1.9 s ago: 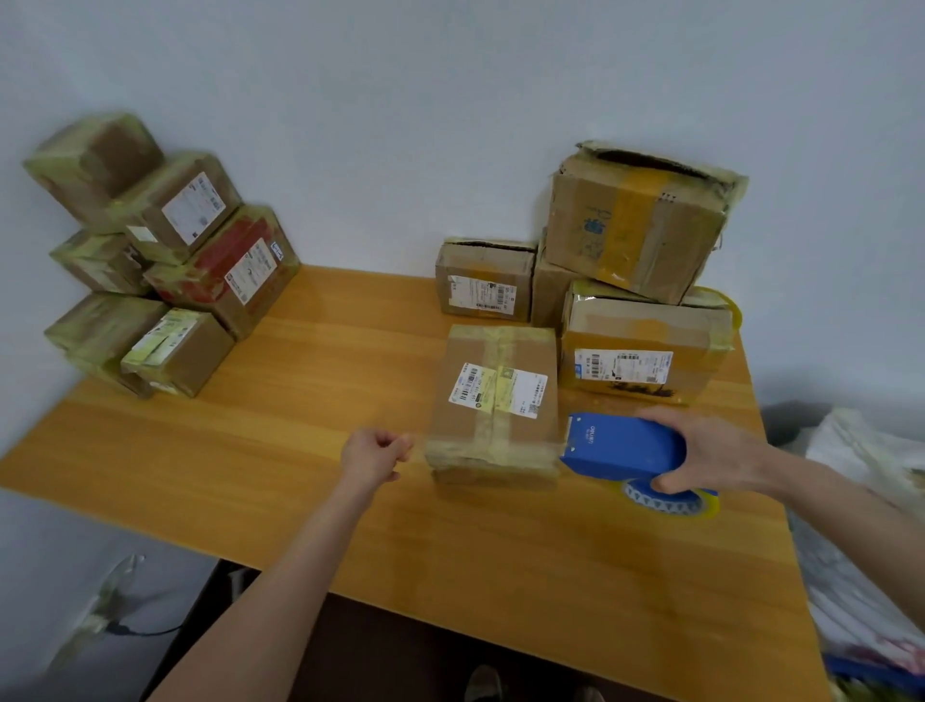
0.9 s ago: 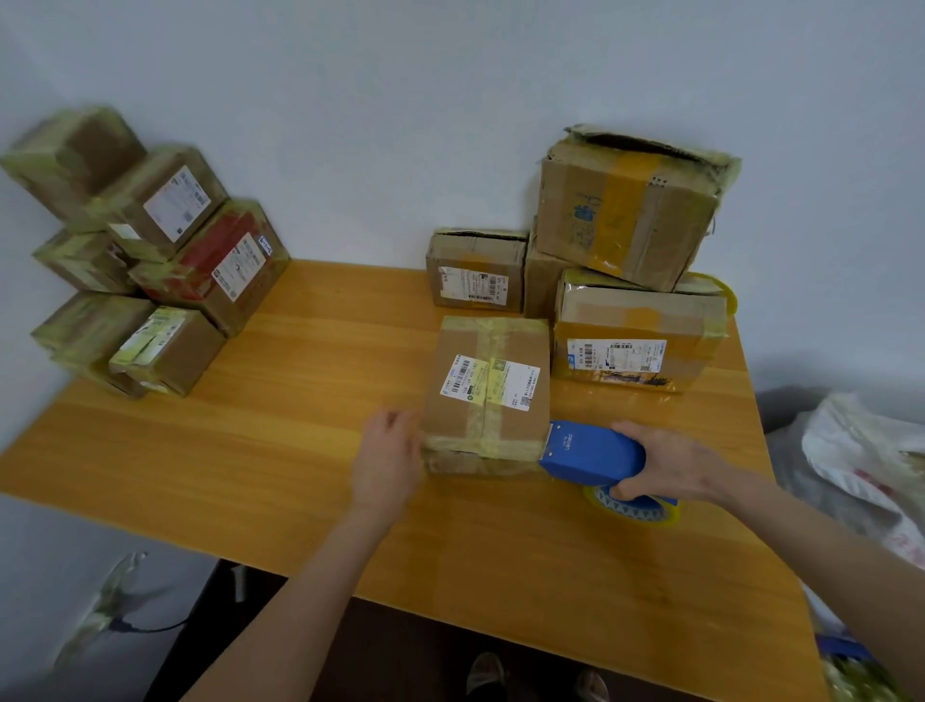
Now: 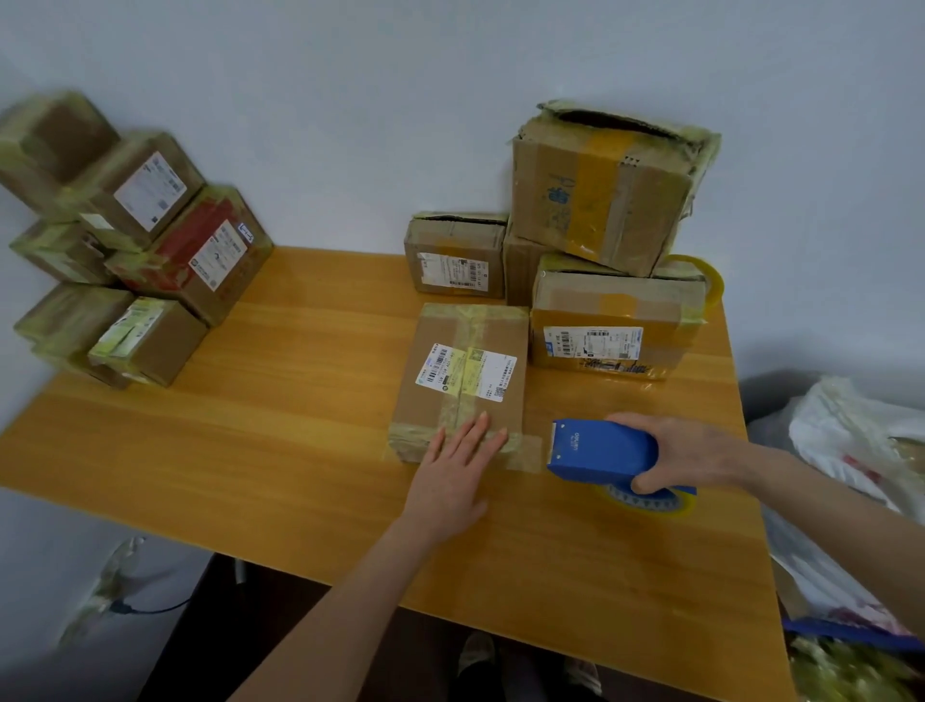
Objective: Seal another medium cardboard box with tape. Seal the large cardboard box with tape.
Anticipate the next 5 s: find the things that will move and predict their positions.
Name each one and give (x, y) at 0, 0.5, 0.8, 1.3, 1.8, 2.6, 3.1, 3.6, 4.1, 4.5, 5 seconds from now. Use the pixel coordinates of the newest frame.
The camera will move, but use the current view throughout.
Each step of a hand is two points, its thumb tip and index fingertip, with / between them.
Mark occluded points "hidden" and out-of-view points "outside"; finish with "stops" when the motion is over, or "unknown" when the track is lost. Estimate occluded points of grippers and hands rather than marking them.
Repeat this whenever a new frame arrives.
blue tape dispenser with tape roll: (614, 459) (581, 459) (619, 446) (591, 447) (613, 441) stops
flat cardboard box with taped-over top label: (462, 382) (463, 382) (461, 383) (462, 383) (462, 382) (466, 381) (472, 377) (469, 377) (469, 377) (463, 380) (321, 313)
left hand: (484, 491)/(504, 421) (487, 490)/(504, 421) (490, 492)/(504, 421) (493, 471)/(482, 412) (454, 463)/(429, 407) (405, 444)/(390, 437) (440, 450)/(403, 383) (410, 452)/(396, 386) (406, 418)/(395, 406) (404, 414)/(385, 402) (246, 355)/(230, 356)
right hand: (628, 487)/(596, 427) (580, 478)/(563, 426) (600, 450)/(604, 429) (580, 414)/(612, 409) (447, 486)/(467, 422) (502, 451)/(518, 406) (467, 446)/(494, 396) (492, 458)/(498, 401) (494, 419)/(530, 403) (460, 430)/(498, 415) (336, 359)/(365, 339)

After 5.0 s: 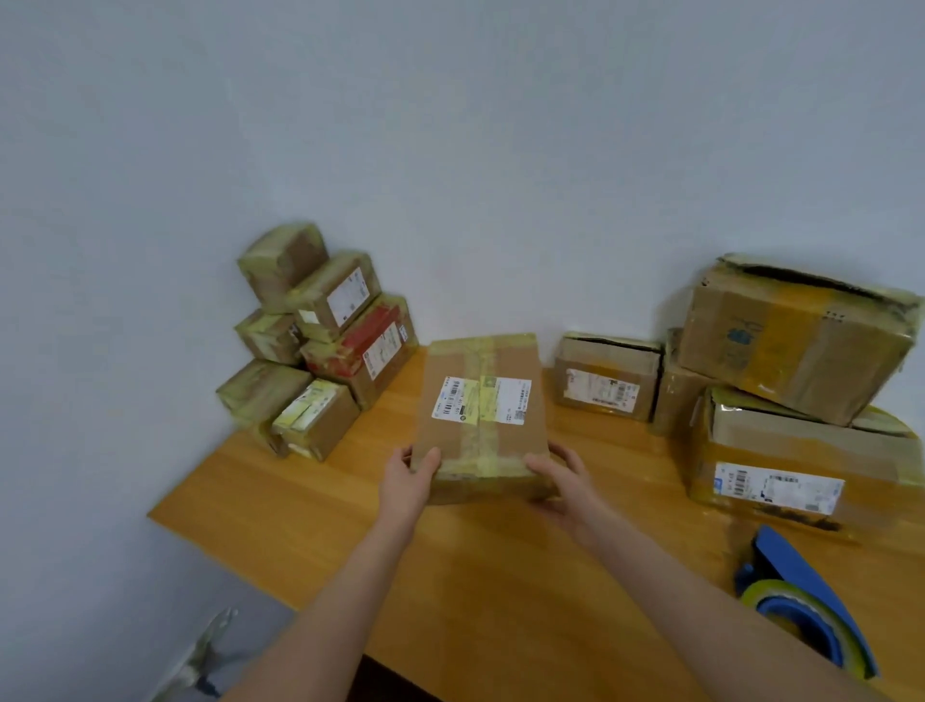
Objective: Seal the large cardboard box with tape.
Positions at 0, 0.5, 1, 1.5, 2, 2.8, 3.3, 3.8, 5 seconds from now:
blue tape dispenser with tape roll: (802, 605) (802, 605) (802, 605) (802, 605) (802, 605) (802, 605) (775, 604) (809, 622) (741, 522)
flat cardboard box with taped-over top label: (483, 414) (425, 370) (412, 375) stops
narrow cardboard box with side label: (607, 376) (607, 376) (607, 376) (607, 376) (599, 367) (633, 514) (660, 557) (693, 573) (726, 603)
left hand: (435, 447)/(413, 445) (367, 380)/(370, 365) (394, 384)/(400, 369) (511, 365)/(519, 365) (577, 352)/(553, 347) (595, 492)/(574, 442) (627, 528)/(597, 484) (664, 554)/(617, 500) (672, 538)/(647, 518)
right hand: (519, 464)/(537, 446) (425, 383)/(448, 391) (419, 379)/(446, 382) (563, 377)/(592, 373) (604, 374)/(654, 375) (690, 525)/(721, 485) (807, 623)/(851, 609) (846, 647)/(870, 644) (767, 562)/(765, 504)

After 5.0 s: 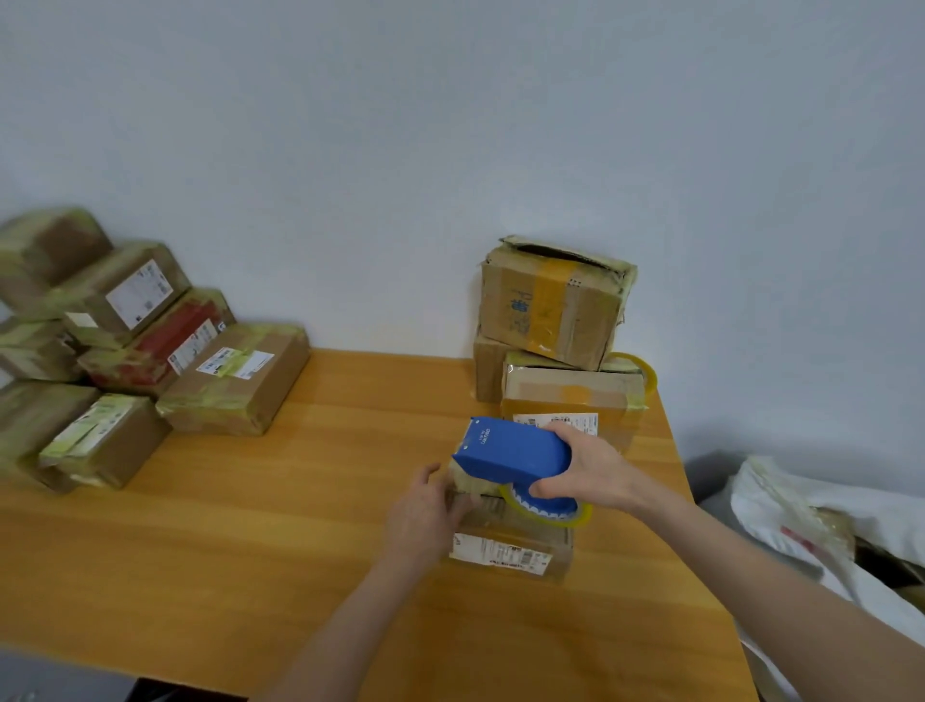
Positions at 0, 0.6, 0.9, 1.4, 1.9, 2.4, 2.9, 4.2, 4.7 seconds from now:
blue tape dispenser with tape roll: (520, 463) (542, 459) (524, 464) (529, 471) (522, 471) (519, 473) (576, 495) (586, 507) (594, 517)
narrow cardboard box with side label: (509, 533) (500, 531) (500, 531) (500, 531) (500, 531) (511, 533) (505, 520) (487, 509) (475, 505)
left hand: (469, 489)/(453, 476) (468, 429)/(480, 462) (450, 448)/(452, 467) (415, 469)/(417, 491) (426, 484)/(409, 462) (488, 529)/(472, 470) (484, 525)/(474, 469) (491, 528)/(482, 459) (539, 544)/(523, 473)
right hand: (526, 490)/(529, 443) (551, 496)/(543, 446) (536, 493)/(520, 432) (533, 491)/(522, 429) (518, 487)/(517, 431) (520, 491)/(513, 433) (582, 511)/(573, 457) (593, 537)/(600, 477) (611, 543)/(593, 477)

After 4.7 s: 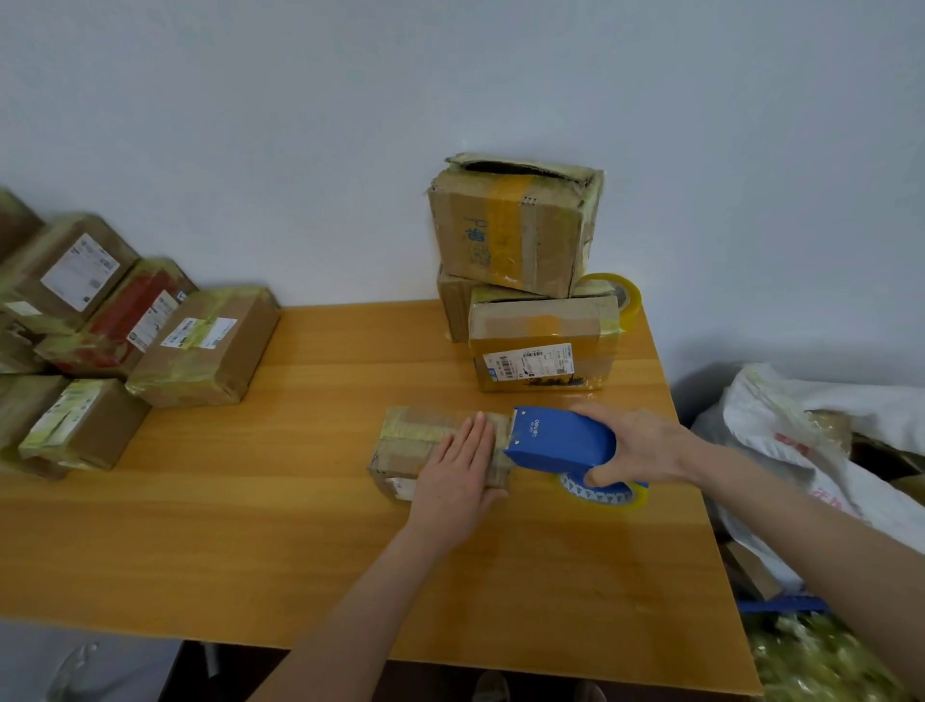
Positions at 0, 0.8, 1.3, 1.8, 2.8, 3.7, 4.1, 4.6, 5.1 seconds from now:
blue tape dispenser with tape roll: (571, 450) (568, 463) (595, 452) (592, 411) (561, 392) (540, 414) (533, 446) (589, 469) (572, 475)
narrow cardboard box with side label: (438, 454) (441, 453) (441, 455) (499, 451) (471, 449) stops
left hand: (511, 484)/(489, 416) (515, 491)/(503, 422) (532, 474)/(497, 414) (513, 500)/(531, 444) (475, 354)/(492, 375) (478, 403)/(481, 408) (451, 432)/(451, 440) (424, 452)/(423, 464) (434, 461)/(432, 474)
right hand: (581, 477)/(563, 412) (577, 485)/(558, 436) (585, 463)/(582, 428) (577, 416)/(594, 381) (584, 422)/(555, 367) (556, 441)/(538, 387) (550, 474)/(527, 402) (600, 495)/(578, 427) (580, 500)/(566, 437)

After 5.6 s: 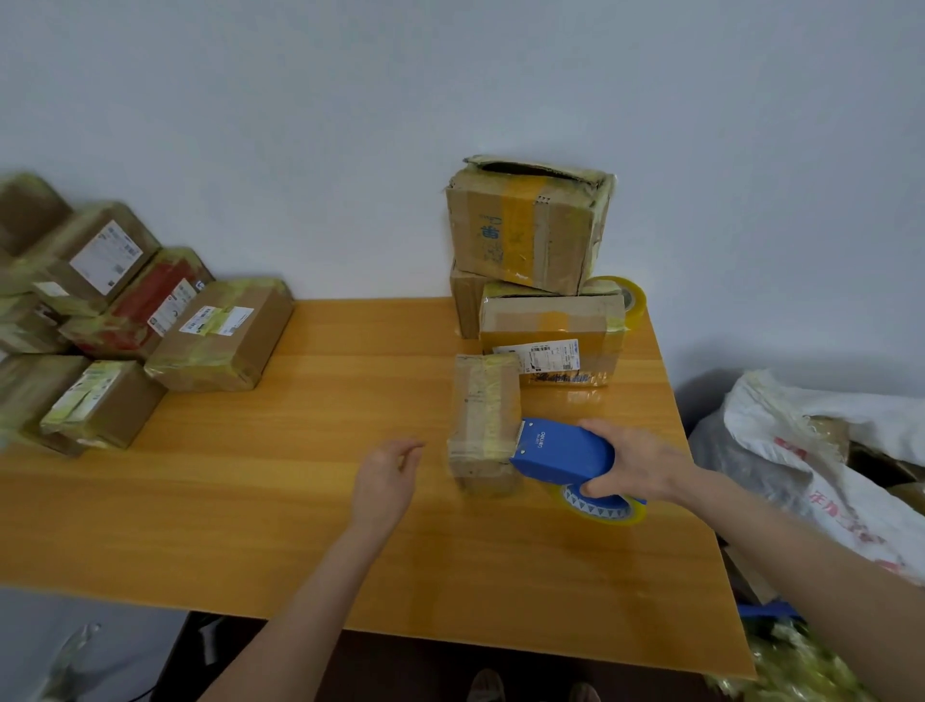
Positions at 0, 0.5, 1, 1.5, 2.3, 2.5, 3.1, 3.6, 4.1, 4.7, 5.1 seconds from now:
blue tape dispenser with tape roll: (574, 463) (556, 463) (573, 466) (567, 479) (582, 445) (575, 451) (585, 444) (585, 444) (585, 444) (585, 444) (578, 454)
narrow cardboard box with side label: (484, 423) (476, 418) (476, 414) (474, 415) (469, 418) (468, 416) (469, 418) (467, 416) (468, 417) (444, 435) (455, 440)
left hand: (418, 447)/(416, 435) (462, 455)/(451, 409) (473, 476)/(484, 423) (473, 479)/(487, 419) (482, 479)/(483, 419) (497, 473)/(481, 419) (441, 445)/(428, 418) (456, 464)/(429, 433) (437, 461)/(428, 414) (476, 449)/(433, 396) (449, 472)/(465, 400)
right hand: (578, 488)/(569, 430) (557, 489)/(551, 427) (577, 493)/(562, 431) (574, 504)/(562, 452) (561, 431)/(577, 418) (562, 431)/(582, 438) (482, 452)/(487, 408) (465, 460)/(485, 423) (480, 462)/(480, 421) (474, 474)/(461, 466) (571, 465)/(604, 470)

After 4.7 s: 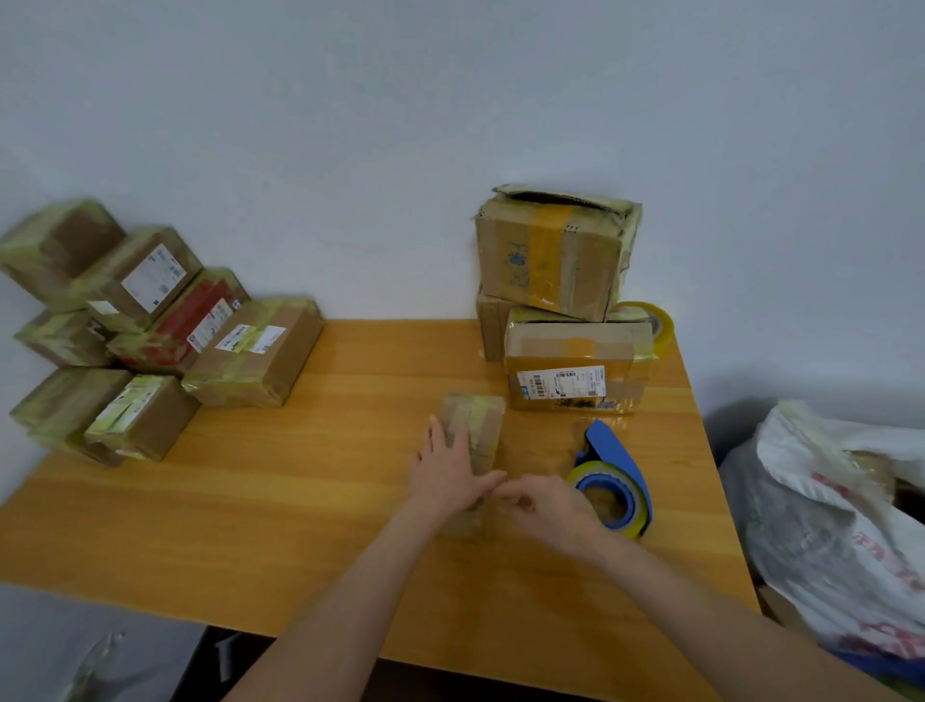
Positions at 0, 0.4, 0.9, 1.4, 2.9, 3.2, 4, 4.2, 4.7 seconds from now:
blue tape dispenser with tape roll: (611, 482) (606, 484) (601, 477) (598, 440) (519, 432) (529, 427) (562, 452) (549, 458) (553, 464)
narrow cardboard box with side label: (468, 459) (479, 466) (470, 446) (468, 436) stops
left hand: (501, 474)/(459, 419) (474, 496)/(490, 424) (436, 446)/(466, 414) (460, 474)/(485, 436) (451, 431)/(456, 433) (411, 424)/(412, 431) (407, 457)/(408, 466) (422, 462)/(424, 472) (420, 457)/(401, 432)
right hand: (500, 500)/(486, 491) (597, 494)/(632, 501) (606, 488)/(618, 483) (590, 447)/(597, 430) (528, 470)/(514, 402) (543, 453)/(521, 391) (577, 478)/(559, 423) (567, 487)/(547, 430) (567, 495)/(550, 437)

